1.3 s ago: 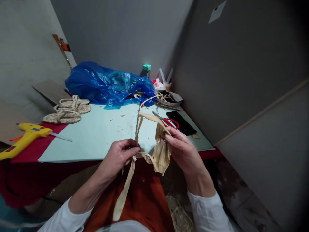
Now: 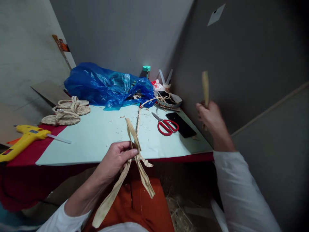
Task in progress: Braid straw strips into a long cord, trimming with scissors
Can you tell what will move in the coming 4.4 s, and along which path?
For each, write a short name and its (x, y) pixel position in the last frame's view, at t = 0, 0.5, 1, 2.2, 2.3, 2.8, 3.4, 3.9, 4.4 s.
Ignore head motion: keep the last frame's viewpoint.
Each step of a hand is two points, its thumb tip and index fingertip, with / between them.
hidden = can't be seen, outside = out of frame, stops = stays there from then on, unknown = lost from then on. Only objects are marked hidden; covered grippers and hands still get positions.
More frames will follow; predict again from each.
braided straw cord: (137, 126) (138, 128) (138, 128) (140, 131) (139, 132) (139, 129) (138, 131) (140, 131) (141, 131)
tan straw strip: (206, 95) (181, 122) stops
left hand: (141, 151)/(143, 150) (142, 150)/(144, 150) (143, 154)/(141, 156) (146, 151)/(144, 155) (146, 152)/(145, 154) (141, 155)/(146, 156) (140, 147)/(137, 139) (143, 149)/(140, 151) (143, 145)/(138, 152)
right hand: (198, 107)/(203, 106) (139, 151)/(141, 158) (200, 122)/(205, 132) (157, 181)/(157, 192) (161, 171)/(158, 173) (138, 149)/(136, 149) (148, 148)/(149, 149) (145, 150)/(142, 152) (144, 155)/(140, 157)

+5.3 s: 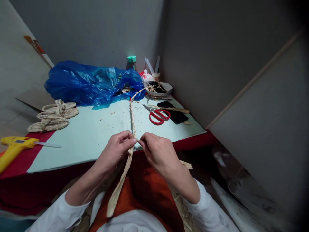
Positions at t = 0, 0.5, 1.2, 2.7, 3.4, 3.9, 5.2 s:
braided straw cord: (133, 124) (135, 122) (132, 123) (126, 125) (130, 124) (131, 126) (128, 129)
left hand: (140, 139)/(134, 145) (144, 141)/(141, 141) (140, 140)/(138, 141) (132, 163)/(141, 151) (137, 144)/(136, 149) (136, 149)/(138, 148) (125, 154)/(125, 150)
right hand: (142, 142)/(143, 145) (144, 146)/(142, 150) (140, 150)/(140, 142) (130, 146)/(132, 151) (135, 143)/(135, 148) (139, 153)/(137, 156) (129, 151)/(123, 158)

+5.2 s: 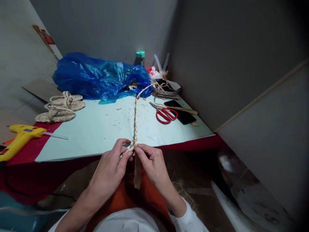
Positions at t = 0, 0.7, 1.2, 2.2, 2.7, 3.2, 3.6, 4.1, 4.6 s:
braided straw cord: (135, 126) (138, 126) (138, 124) (140, 123) (138, 122) (136, 121) (135, 121) stops
tan straw strip: (180, 109) (180, 109) (180, 109) (180, 109) (174, 106) (165, 99) (141, 139) (147, 143) (144, 157)
left hand: (131, 150)/(132, 147) (133, 163)/(137, 157) (142, 144)/(145, 143) (147, 147)/(145, 143) unknown
right hand: (136, 148)/(130, 154) (140, 150)/(135, 156) (143, 147)/(132, 148) (147, 151)/(147, 154) (183, 106)/(178, 105) (172, 110)/(172, 115) (153, 144)/(152, 154) (155, 154)/(154, 161) (153, 168)/(148, 172)

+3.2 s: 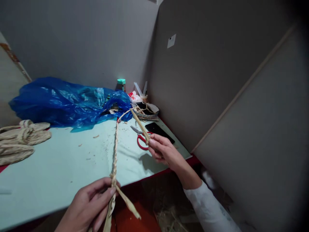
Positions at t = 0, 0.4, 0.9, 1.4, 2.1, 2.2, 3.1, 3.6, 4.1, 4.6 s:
braided straw cord: (113, 156) (111, 156) (109, 158) (109, 156) (107, 163) (108, 163) (110, 162) (110, 159) stops
tan straw strip: (142, 129) (117, 179) (125, 182) (121, 204) (135, 200) (137, 198) (129, 205) (122, 194) (124, 194) (120, 189)
right hand: (150, 139)/(151, 144) (131, 184)/(130, 198) (134, 197)/(134, 206) (132, 218)/(126, 224) (145, 197)/(144, 206) (150, 194)/(150, 197) (143, 201)/(139, 192) (131, 203)/(125, 203) (125, 201)/(127, 186) (129, 195)/(122, 199)

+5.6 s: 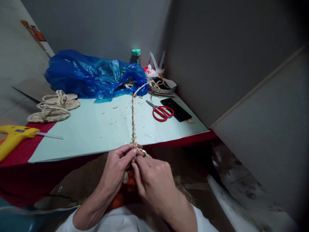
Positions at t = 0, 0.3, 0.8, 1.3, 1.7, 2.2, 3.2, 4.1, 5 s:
braided straw cord: (134, 124) (133, 123) (135, 123) (131, 120) (130, 119) (128, 122) (128, 122) (126, 121) (129, 125)
red-handled scissors: (161, 111) (161, 111) (161, 111) (158, 109) (155, 109) (162, 157) (164, 146) (162, 114) (162, 114)
left hand: (140, 148)/(142, 150) (138, 148)/(137, 154) (139, 146)/(135, 159) (133, 142)/(128, 155) (133, 141)/(130, 152) (132, 143)/(131, 151) (132, 144)/(132, 153) (127, 148)/(127, 140) (129, 159)/(134, 160)
right hand: (139, 164)/(136, 166) (142, 154)/(140, 154) (147, 147)/(146, 149) (159, 115)/(157, 114) (161, 110)/(159, 111) (158, 169)/(157, 147) (157, 147)/(158, 142) (129, 148)/(126, 141) (134, 151)/(128, 154)

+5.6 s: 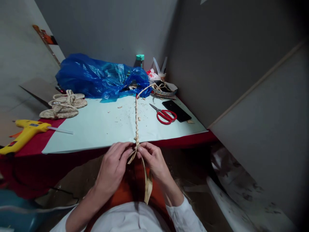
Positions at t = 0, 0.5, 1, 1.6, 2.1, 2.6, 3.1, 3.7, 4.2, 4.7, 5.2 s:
left hand: (130, 150)/(134, 148) (140, 147)/(140, 148) (142, 150)/(141, 148) (138, 150)/(136, 146) (135, 155)/(135, 157) (140, 166)/(144, 163) (140, 153)/(140, 147) (142, 153)/(140, 159) (139, 157)/(139, 153) (135, 158)/(134, 157) (137, 171)/(141, 162)
right hand: (139, 147)/(139, 155) (142, 149)/(137, 153) (143, 161)/(139, 159) (138, 148)/(131, 150) (140, 151)/(134, 156) (140, 151)/(133, 153) (142, 154)/(134, 159) (144, 161)/(144, 165) (144, 159)/(140, 156) (138, 154)/(134, 163) (139, 157)/(130, 161)

